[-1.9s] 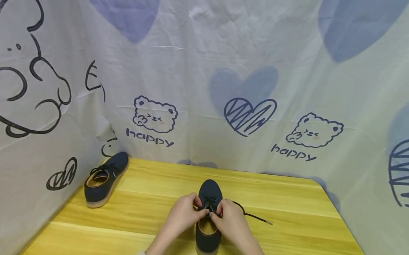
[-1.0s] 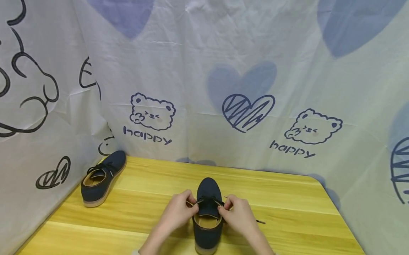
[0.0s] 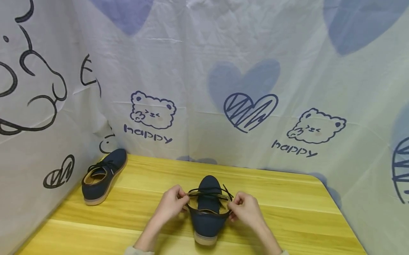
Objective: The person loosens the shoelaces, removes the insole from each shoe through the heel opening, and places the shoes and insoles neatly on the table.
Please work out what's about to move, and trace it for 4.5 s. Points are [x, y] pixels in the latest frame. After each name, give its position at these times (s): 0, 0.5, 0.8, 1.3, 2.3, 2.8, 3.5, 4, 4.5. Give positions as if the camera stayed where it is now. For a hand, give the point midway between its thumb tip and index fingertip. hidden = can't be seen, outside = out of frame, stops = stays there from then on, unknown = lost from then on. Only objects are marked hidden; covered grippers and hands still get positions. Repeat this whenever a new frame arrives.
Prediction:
navy lace-up shoe: [208, 210] [208, 212] [207, 212] [208, 212] [210, 219] [210, 223] [208, 219] stops
tan insole: [207, 222] [207, 221] [207, 222] [206, 223] [218, 230] [228, 224] [229, 215] [229, 215] hidden
left hand: [186, 195] [193, 200] [198, 200] [198, 205] [194, 208] [192, 212] [195, 213] stops
right hand: [226, 201] [221, 205] [216, 206] [215, 207] [221, 209] [219, 202] [219, 195] [220, 197] [220, 204]

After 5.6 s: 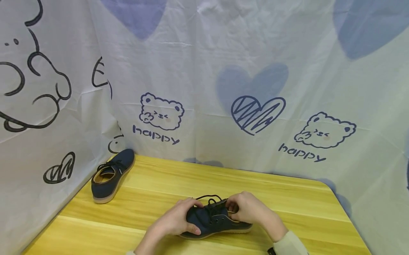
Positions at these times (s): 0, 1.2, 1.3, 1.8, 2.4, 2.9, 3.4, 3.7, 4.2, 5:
right hand: [225, 208] [227, 209] [227, 209] [226, 208] [224, 207] [222, 206] [224, 204] [225, 203] [236, 201] [233, 213]

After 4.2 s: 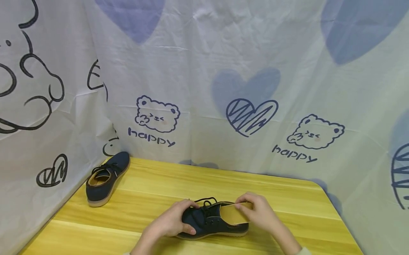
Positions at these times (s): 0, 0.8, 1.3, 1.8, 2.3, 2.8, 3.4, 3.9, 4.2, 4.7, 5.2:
tan insole: [231, 215] [227, 214] [227, 215] [226, 215] [227, 214] [227, 214] [230, 214] [233, 214] [236, 214] [240, 213] [247, 213]
right hand: [231, 201] [228, 213] [229, 217] [230, 216] [232, 215] [235, 214] [241, 213] [247, 212] [251, 213] [257, 213] [267, 213]

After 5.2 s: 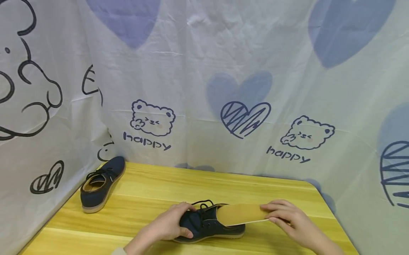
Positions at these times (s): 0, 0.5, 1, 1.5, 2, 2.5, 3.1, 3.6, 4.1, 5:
tan insole: [243, 214] [253, 213] [266, 197] [285, 188] [308, 195] [317, 204] [316, 208] stops
right hand: [262, 213] [271, 215] [281, 206] [295, 198] [316, 202] [321, 211] [311, 218] [303, 202] [264, 198] [228, 208]

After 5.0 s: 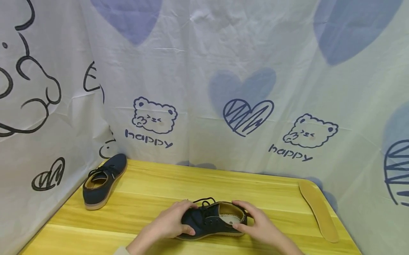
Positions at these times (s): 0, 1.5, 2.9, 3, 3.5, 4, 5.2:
navy lace-up shoe: [211, 221] [210, 220] [205, 196] [205, 195] [205, 189] stops
left hand: [197, 215] [204, 230] [196, 196] [196, 194] [197, 188] [191, 187] [111, 172]
right hand: [230, 207] [228, 224] [208, 200] [208, 197] [209, 191] stops

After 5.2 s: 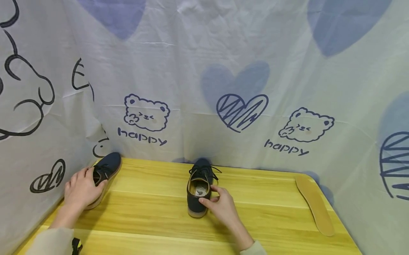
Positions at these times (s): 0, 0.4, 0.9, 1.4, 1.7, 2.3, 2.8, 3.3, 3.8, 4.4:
navy lace-up shoe: [100, 178] [101, 177] [102, 182] [113, 188] [124, 193] [142, 201] [152, 205] [157, 210] [165, 216] [187, 230]
left hand: [104, 172] [103, 171] [106, 175] [117, 181] [128, 185] [148, 195] [153, 199] [159, 206] [165, 216] [181, 215]
right hand: [204, 189] [204, 188] [204, 189] [204, 188] [204, 188] [205, 183] [184, 195] [166, 217] [177, 229] [212, 234]

